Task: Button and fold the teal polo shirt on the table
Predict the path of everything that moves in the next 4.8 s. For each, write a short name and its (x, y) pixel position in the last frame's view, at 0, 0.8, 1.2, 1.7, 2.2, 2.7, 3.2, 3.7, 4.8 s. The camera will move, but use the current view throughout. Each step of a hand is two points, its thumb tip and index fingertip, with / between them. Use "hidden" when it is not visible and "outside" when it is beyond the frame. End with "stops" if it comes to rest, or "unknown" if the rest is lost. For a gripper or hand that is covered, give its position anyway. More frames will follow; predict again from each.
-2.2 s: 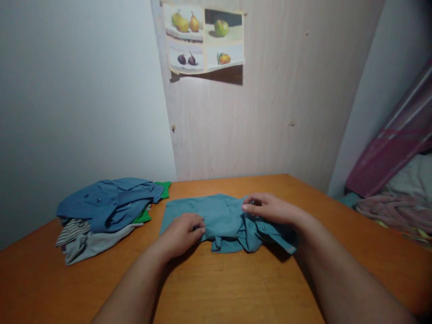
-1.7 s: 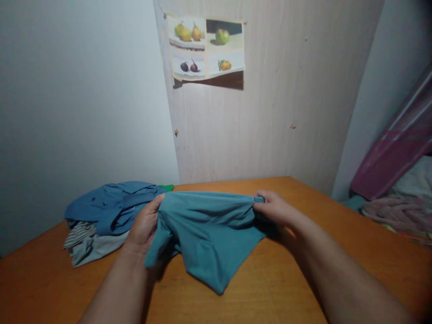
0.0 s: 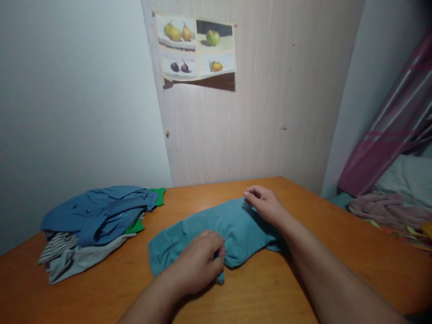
teal polo shirt: (226, 229) (224, 229) (216, 226) (217, 226) (223, 229) (204, 226) (214, 232) (221, 235) (208, 234)
right hand: (245, 194)/(244, 198) (239, 207)/(236, 206) (248, 196)/(246, 200) (258, 196)/(257, 195) (257, 196)/(257, 195) (255, 202)/(252, 198) (251, 190)/(253, 194) (230, 207)/(223, 211) (231, 254)/(247, 248)

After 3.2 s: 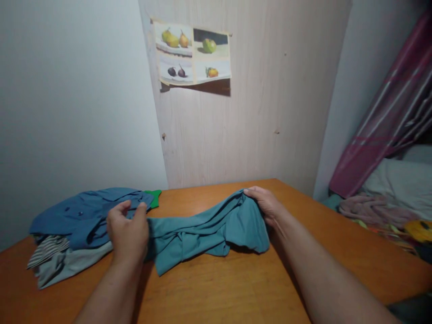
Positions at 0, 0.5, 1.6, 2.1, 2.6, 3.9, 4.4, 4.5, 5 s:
teal polo shirt: (209, 232) (216, 235) (203, 234) (209, 225) (202, 229) (198, 229) (204, 228) (209, 232) (199, 234)
left hand: (147, 202)/(134, 201) (216, 234)/(220, 219) (176, 208)/(174, 211) (204, 233)/(197, 229) (185, 216)/(184, 222) (168, 204)/(166, 213) (209, 228)/(208, 213) (210, 228)/(209, 227) (183, 210)/(182, 218)
right hand: (245, 192)/(247, 196) (224, 207)/(218, 211) (226, 253)/(241, 248) (237, 200)/(237, 204) (234, 198)/(231, 200) (231, 202)/(236, 209) (216, 225)/(218, 231) (215, 225)/(216, 231) (228, 223)/(228, 222)

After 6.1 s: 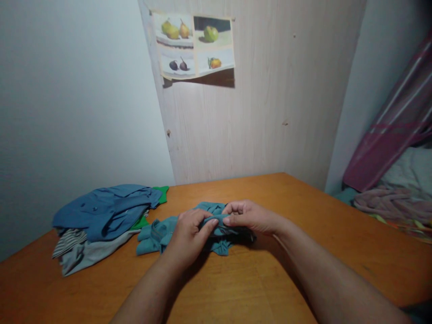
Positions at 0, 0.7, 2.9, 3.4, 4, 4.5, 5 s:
teal polo shirt: (213, 229) (209, 229) (200, 225) (207, 222) (209, 221) (218, 230) (215, 232)
left hand: (217, 223)/(216, 224) (200, 214)/(197, 223) unknown
right hand: (225, 223)/(227, 222) (234, 202)/(237, 208) (241, 193)/(244, 198) (246, 187)/(247, 188) (247, 184)/(246, 186) (236, 199)/(234, 204) (232, 212)/(231, 212)

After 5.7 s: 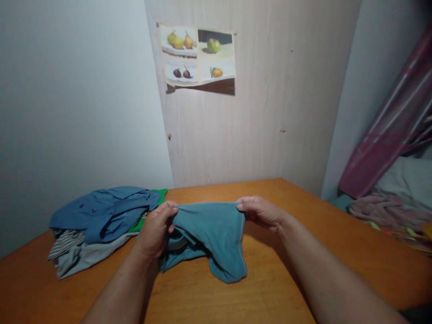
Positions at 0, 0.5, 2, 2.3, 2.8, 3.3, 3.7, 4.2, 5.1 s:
teal polo shirt: (206, 234) (202, 235) (210, 233) (214, 239) (196, 233) (194, 232) (195, 230) (193, 233) (199, 234)
left hand: (180, 210)/(178, 212) (179, 209)/(176, 212) (189, 207)/(184, 207) (211, 221)/(209, 211) (174, 199)/(174, 204) (169, 197)/(170, 204) (168, 197)/(168, 203) (172, 199)/(171, 205) (176, 202)/(169, 197)
right hand: (238, 209)/(235, 211) (238, 222)/(227, 211) (234, 197)/(235, 204) (216, 219)/(220, 227) (218, 230)/(220, 227) (218, 221)/(221, 223) (224, 210)/(229, 220) (226, 203)/(221, 227) (219, 221)/(225, 226)

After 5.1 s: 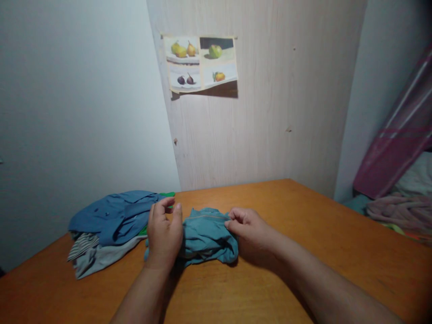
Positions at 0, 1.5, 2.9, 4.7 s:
teal polo shirt: (206, 238) (205, 240) (179, 270) outside
left hand: (182, 206)/(176, 201) (183, 205)/(184, 210) (195, 230)/(203, 219) (211, 272)/(199, 270)
right hand: (225, 225)/(232, 230) (225, 226)/(232, 233) (230, 209)/(222, 218) (246, 168)/(235, 184)

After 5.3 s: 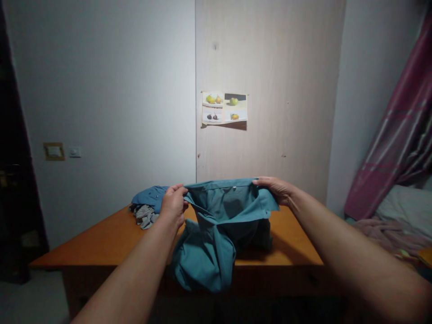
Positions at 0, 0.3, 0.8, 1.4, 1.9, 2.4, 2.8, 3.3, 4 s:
teal polo shirt: (221, 229) (222, 229) (230, 243) (227, 240) (226, 246) (232, 247) (223, 243) (218, 250) (222, 242)
left hand: (188, 191)/(184, 186) (193, 188)/(189, 187) (218, 214)/(218, 208) (220, 214)/(219, 214) (216, 219)/(212, 222) (227, 237)/(226, 237) (206, 200)/(201, 205) (206, 211)/(202, 216) (211, 202)/(209, 204)
right hand: (253, 185)/(251, 184) (253, 184)/(251, 186) (257, 189)/(254, 189) (270, 188)/(270, 188) (264, 191)/(265, 191) (261, 191)/(263, 192) (260, 187)/(259, 195) (251, 204)/(252, 206) (240, 209)/(237, 210)

